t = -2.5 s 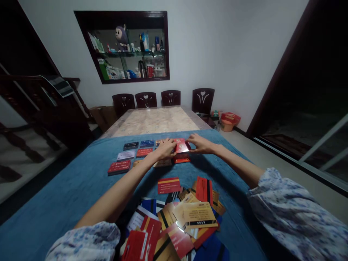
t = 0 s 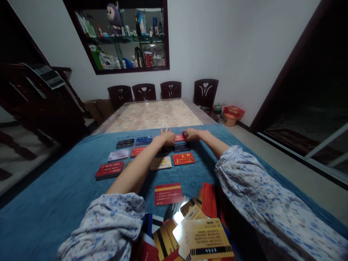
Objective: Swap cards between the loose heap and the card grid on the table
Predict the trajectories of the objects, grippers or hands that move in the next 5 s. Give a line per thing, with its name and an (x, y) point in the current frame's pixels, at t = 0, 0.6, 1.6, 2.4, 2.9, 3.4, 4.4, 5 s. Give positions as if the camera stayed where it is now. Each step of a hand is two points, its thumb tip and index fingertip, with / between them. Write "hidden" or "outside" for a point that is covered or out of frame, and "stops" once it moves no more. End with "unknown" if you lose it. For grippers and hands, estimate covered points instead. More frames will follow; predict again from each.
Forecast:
gold VIP card: (206, 239) (206, 239) (206, 239) (206, 239) (208, 240) (207, 236) (199, 222) (201, 216)
left hand: (172, 144)/(174, 141) (170, 144)/(173, 140) (180, 188)/(181, 186) (204, 240)/(202, 228) outside/(201, 243) (199, 256)/(200, 241) (184, 228)/(195, 222) (177, 226)/(193, 206)
right hand: (185, 140)/(183, 137) (196, 141)/(191, 137) (209, 183)/(206, 185) (214, 241)/(212, 229) outside/(213, 236) (221, 256)/(209, 234) (219, 229)/(208, 223) (215, 219)/(203, 208)

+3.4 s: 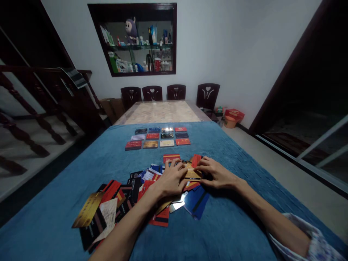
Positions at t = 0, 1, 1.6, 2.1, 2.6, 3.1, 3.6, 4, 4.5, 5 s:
gold VIP card: (192, 173) (188, 167) (190, 165) (188, 165) (189, 165) (188, 165) (186, 160) (180, 151) (173, 141) (169, 135)
left hand: (187, 181)/(188, 177) (180, 170)/(187, 169) (176, 170)/(186, 161) (177, 171)/(185, 159) (177, 171)/(184, 158) (179, 172)/(183, 157) (177, 166)/(182, 156) (172, 157)/(176, 149) (166, 147)/(169, 142) (163, 139)/(165, 136)
right hand: (198, 181)/(194, 174) (198, 168)/(193, 167) (198, 167)/(192, 162) (197, 168)/(190, 159) (195, 172)/(190, 156) (195, 171)/(189, 156) (193, 165)/(187, 154) (187, 156)/(182, 148) (180, 145)/(177, 140) (175, 139)/(174, 135)

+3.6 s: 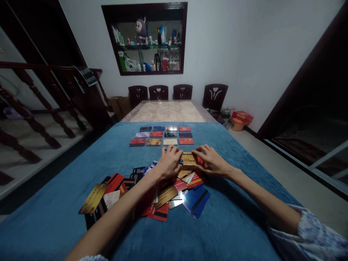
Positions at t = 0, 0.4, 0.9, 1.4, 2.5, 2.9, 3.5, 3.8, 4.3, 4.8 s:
gold VIP card: (188, 159) (182, 149) (177, 139) (173, 132) (172, 127) stops
left hand: (179, 164)/(184, 155) (175, 155)/(179, 147) (169, 145)/(173, 140) (166, 137)/(169, 134) (167, 131)/(169, 129) (166, 131)/(168, 131) (166, 132)/(167, 131) (166, 132)/(168, 131) (166, 130)/(169, 128) (167, 133)/(170, 132)
right hand: (195, 165)/(190, 153) (189, 155)/(185, 146) (183, 144)/(180, 139) (178, 137)/(177, 133) (177, 131)/(176, 129) (176, 130)/(175, 130) (176, 130)/(176, 130) (176, 130)/(175, 130) (176, 130)/(175, 127) (176, 130)/(177, 134)

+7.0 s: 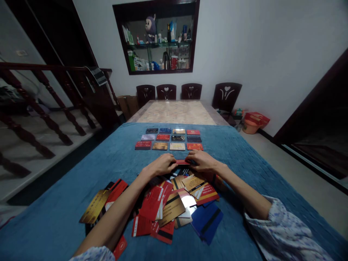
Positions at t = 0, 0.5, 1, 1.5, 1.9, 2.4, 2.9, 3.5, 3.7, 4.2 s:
red card with gold stripe: (182, 162) (182, 158) (182, 156) (181, 154) (185, 153) (181, 157) stops
left hand: (177, 164)/(175, 168) (174, 158)/(175, 163) (174, 156)/(175, 162) (173, 159)/(178, 161) (175, 158)/(179, 156) (177, 159)/(179, 158) (171, 158)/(174, 155) (171, 162)/(176, 154) stops
right hand: (190, 166)/(186, 163) (191, 159)/(187, 160) (191, 158)/(188, 159) (188, 152)/(186, 153) (188, 149)/(183, 149) (183, 156)/(182, 156) (186, 156)/(183, 153) (188, 160)/(182, 151) stops

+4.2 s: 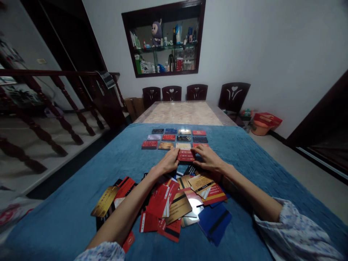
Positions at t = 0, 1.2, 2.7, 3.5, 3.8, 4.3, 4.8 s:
red card with gold stripe: (186, 156) (165, 146) (149, 144) stops
left hand: (177, 161)/(182, 153) (157, 152)/(161, 148) (142, 149)/(147, 146) (142, 150)/(149, 145) (143, 151)/(149, 142) (143, 147)/(147, 138) (154, 147)/(156, 148)
right hand: (194, 161)/(190, 151) (172, 152)/(173, 147) (154, 150)/(156, 146) (155, 150)/(158, 145) (155, 149)/(157, 142) (163, 143)/(163, 142) (179, 146)/(177, 148)

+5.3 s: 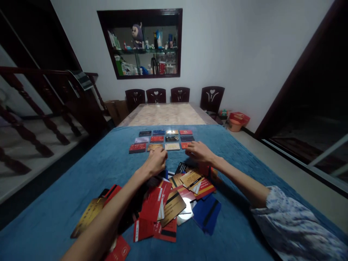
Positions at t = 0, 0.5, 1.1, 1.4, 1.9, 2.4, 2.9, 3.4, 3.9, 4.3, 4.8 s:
red card with black stripe: (204, 169) (204, 169) (207, 165) (207, 164) (206, 162) (205, 160) (202, 157) stops
left hand: (164, 159)/(167, 160) (193, 168)/(195, 168) (207, 172)/(202, 172) (206, 171)/(201, 170) (202, 166)/(199, 170) (199, 159)/(199, 163) (192, 159)/(198, 158) (190, 157)/(195, 152) (189, 161)/(195, 153) stops
right hand: (187, 153)/(187, 155) (208, 162)/(197, 161) (211, 164)/(203, 162) (212, 168)/(205, 163) (211, 164)/(205, 162) (211, 157)/(206, 158) (209, 156)/(204, 153) (210, 157)/(204, 152) (208, 160)/(202, 152) (209, 158)/(202, 150) (206, 160)/(202, 149)

